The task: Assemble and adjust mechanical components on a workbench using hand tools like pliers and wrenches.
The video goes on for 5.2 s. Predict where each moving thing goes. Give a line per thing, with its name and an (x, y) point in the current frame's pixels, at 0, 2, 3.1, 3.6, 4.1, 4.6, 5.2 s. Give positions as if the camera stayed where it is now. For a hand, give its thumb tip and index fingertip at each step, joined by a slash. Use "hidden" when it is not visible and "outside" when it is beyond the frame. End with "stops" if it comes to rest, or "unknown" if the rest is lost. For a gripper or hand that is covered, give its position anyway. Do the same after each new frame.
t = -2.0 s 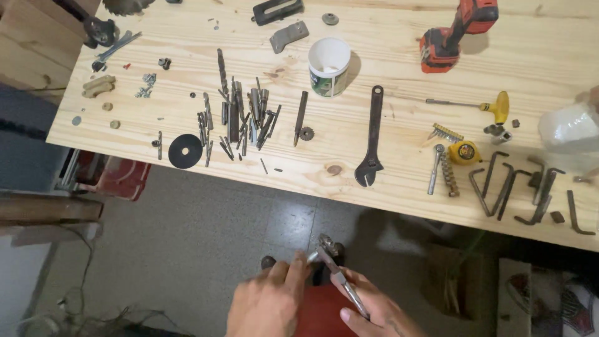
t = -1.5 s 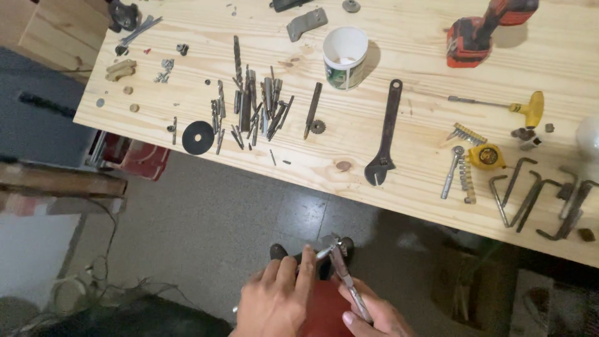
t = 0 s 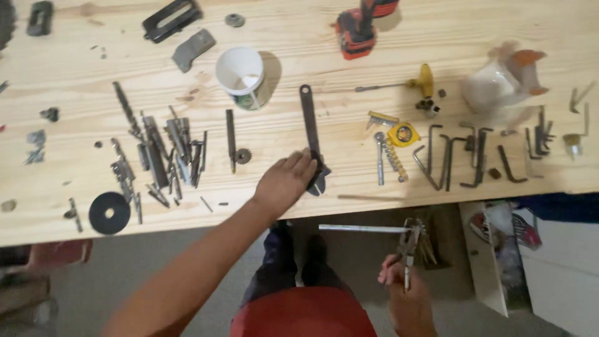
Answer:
black adjustable wrench: (312, 140) (340, 158) (344, 187) (357, 201) (363, 214) (335, 191) (283, 163)
metal pliers: (409, 251) (451, 204) hidden hidden (448, 183) (442, 186) (386, 167)
silver metal shaft: (365, 228) (436, 194) hidden (444, 165) (423, 178) (391, 172) (330, 144)
small metal gear: (415, 230) (455, 171) hidden hidden (469, 160) (458, 160) (398, 146)
left hand: (308, 181)/(314, 161) (327, 144)/(334, 148) (373, 203)/(335, 177) (350, 202)/(344, 197) (346, 219)/(344, 216) (334, 202)/(326, 181) (293, 174)/(293, 172)
right hand: (393, 280)/(396, 286) (454, 251)/(453, 254) unknown

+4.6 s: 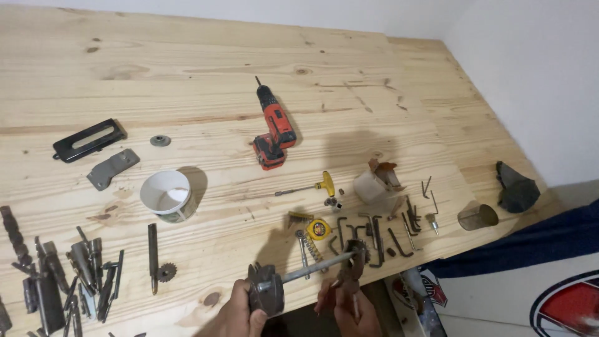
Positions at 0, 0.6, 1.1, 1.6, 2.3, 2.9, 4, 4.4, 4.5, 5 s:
black adjustable wrench: (265, 295) (212, 274) (201, 247) (198, 244) (165, 266) (185, 256) (184, 271) (165, 284) (166, 279) (168, 278)
metal pliers: (352, 273) (303, 260) (290, 235) (193, 260) (285, 267) (259, 256) (247, 249) stops
silver metal shaft: (311, 269) (257, 249) (242, 231) (206, 224) (192, 247) (207, 231) (206, 242) (178, 246) (176, 249) (177, 239)
small metal gear: (358, 252) (310, 243) (267, 266) (160, 286) (207, 295) (266, 243) (272, 243) (249, 254) (248, 257) (245, 252)
left hand: (265, 308)/(256, 285) (223, 284)/(222, 280) (213, 247)/(207, 268) (225, 206)/(232, 212) (196, 238)/(197, 244) (210, 224)/(204, 222) (217, 236)/(214, 232) (201, 268)/(206, 260) (199, 254)/(206, 261) (213, 256)/(218, 233)
right hand: (342, 292)/(332, 291) (300, 268)/(293, 258) (312, 221)/(307, 215) (244, 235)/(236, 231) (288, 284)/(300, 278) (266, 279)/(267, 252) (262, 270)/(262, 238) (233, 284)/(243, 245) (231, 287)/(243, 247) (235, 278)/(240, 247)

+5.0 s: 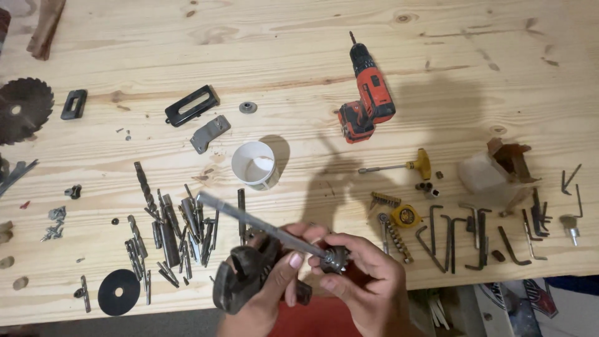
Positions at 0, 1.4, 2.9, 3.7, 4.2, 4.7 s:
black adjustable wrench: (256, 270) (269, 265) (280, 274) (283, 273) (288, 262) (294, 262)
silver metal shaft: (265, 227) (260, 223) (282, 234) (295, 238) (369, 261) (367, 268)
small metal gear: (334, 259) (352, 221) stops
left hand: (300, 255)/(305, 227) (308, 248)/(302, 238) (314, 263)/(314, 241) (311, 253)/(314, 232) (291, 272)/(292, 217) (301, 264)/(293, 213)
right hand: (320, 279)/(325, 242) (345, 235)/(345, 216) (333, 290)/(349, 276) (350, 252)/(349, 242) (448, 295)/(432, 256) (422, 277)/(415, 266)

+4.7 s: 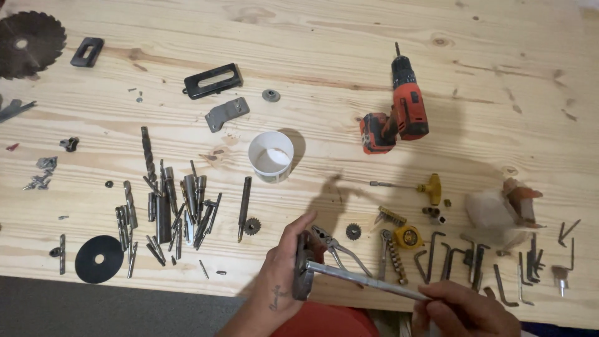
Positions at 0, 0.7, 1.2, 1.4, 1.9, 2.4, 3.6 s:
black adjustable wrench: (304, 264) (310, 263) (313, 269) (305, 278) (312, 257) hidden (299, 248)
metal pliers: (332, 244) (332, 244) (332, 244) (332, 244) (332, 244) (332, 244) (350, 266)
silver metal shaft: (373, 283) (371, 281) (362, 291) (355, 296) (357, 272) (358, 272) (348, 269)
left hand: (310, 267)/(312, 213) (319, 266)/(322, 223) (331, 278)/(328, 237) (330, 296)/(323, 260) (331, 289)/(305, 230) (331, 269)/(341, 257) (315, 271)/(316, 259)
right hand: (430, 302)/(424, 290) (430, 298)/(420, 288) (389, 294)/(381, 299) (380, 295)/(376, 296) (383, 275)/(379, 282) (370, 269)/(370, 280) (355, 296)/(352, 296)

